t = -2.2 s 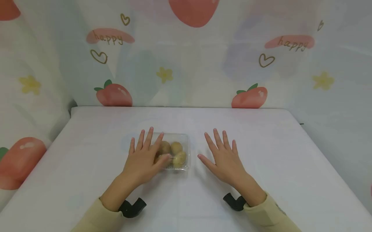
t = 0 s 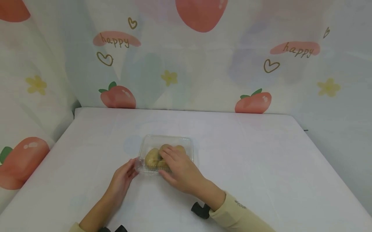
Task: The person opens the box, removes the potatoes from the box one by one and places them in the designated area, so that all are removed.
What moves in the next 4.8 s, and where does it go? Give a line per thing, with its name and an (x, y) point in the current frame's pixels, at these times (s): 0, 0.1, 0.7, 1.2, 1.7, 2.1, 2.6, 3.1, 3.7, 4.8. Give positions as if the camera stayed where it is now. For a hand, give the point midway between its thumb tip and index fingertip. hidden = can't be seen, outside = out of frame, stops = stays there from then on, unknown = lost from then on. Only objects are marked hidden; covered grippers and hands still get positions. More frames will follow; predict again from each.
left hand: (143, 158) (142, 159) (142, 161) (144, 164) (145, 166) stops
right hand: (167, 161) (164, 161) (156, 161) (153, 161) (150, 162) (150, 163) (147, 162) stops

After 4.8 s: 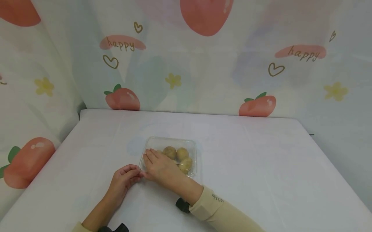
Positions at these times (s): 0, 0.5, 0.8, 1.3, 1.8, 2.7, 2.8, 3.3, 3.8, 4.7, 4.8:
left hand: (147, 169) (148, 170) (148, 171) (150, 171) (153, 172) (159, 172) (162, 172) (171, 174) (180, 175) (188, 175) (188, 175)
right hand: (150, 163) (153, 163) (157, 164) (162, 165) (165, 166) (168, 165) (169, 165) (176, 166) (181, 167) (188, 168) (189, 168)

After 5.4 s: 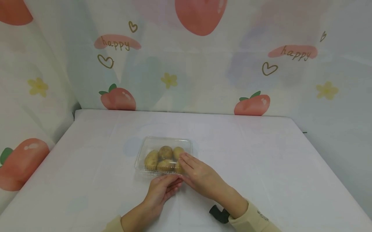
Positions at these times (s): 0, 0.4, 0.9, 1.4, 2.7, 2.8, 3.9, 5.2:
right hand: (187, 167) (188, 167) (189, 168) (189, 168) (191, 157) (191, 156) (194, 139) (195, 136)

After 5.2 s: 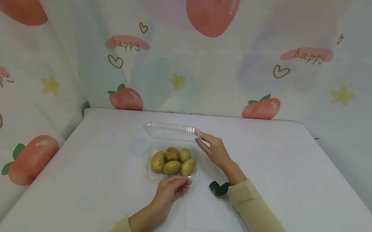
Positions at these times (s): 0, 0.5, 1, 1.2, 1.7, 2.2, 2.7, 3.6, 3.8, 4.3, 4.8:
left hand: (195, 178) (189, 178) (174, 176) (171, 176) (156, 175) (152, 172) stops

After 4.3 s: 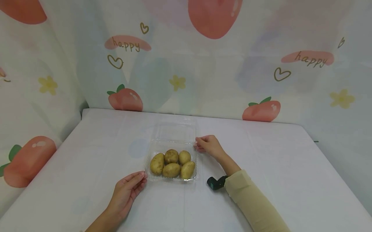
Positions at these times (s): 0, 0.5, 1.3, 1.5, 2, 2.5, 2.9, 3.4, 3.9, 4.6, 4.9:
right hand: (203, 140) (202, 141) (203, 140) (203, 140) (204, 140) (208, 141) (208, 139) (201, 140) (193, 145) (182, 150) (178, 153)

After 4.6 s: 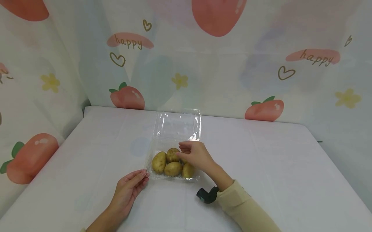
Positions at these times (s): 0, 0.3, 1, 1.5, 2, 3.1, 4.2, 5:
round brownish potato: (173, 155) (173, 155) (172, 155) (171, 155) (171, 155) (171, 154) (181, 146) (196, 142)
right hand: (184, 149) (180, 152) (178, 154) (178, 157) (177, 158) (179, 157) (186, 145) (201, 142)

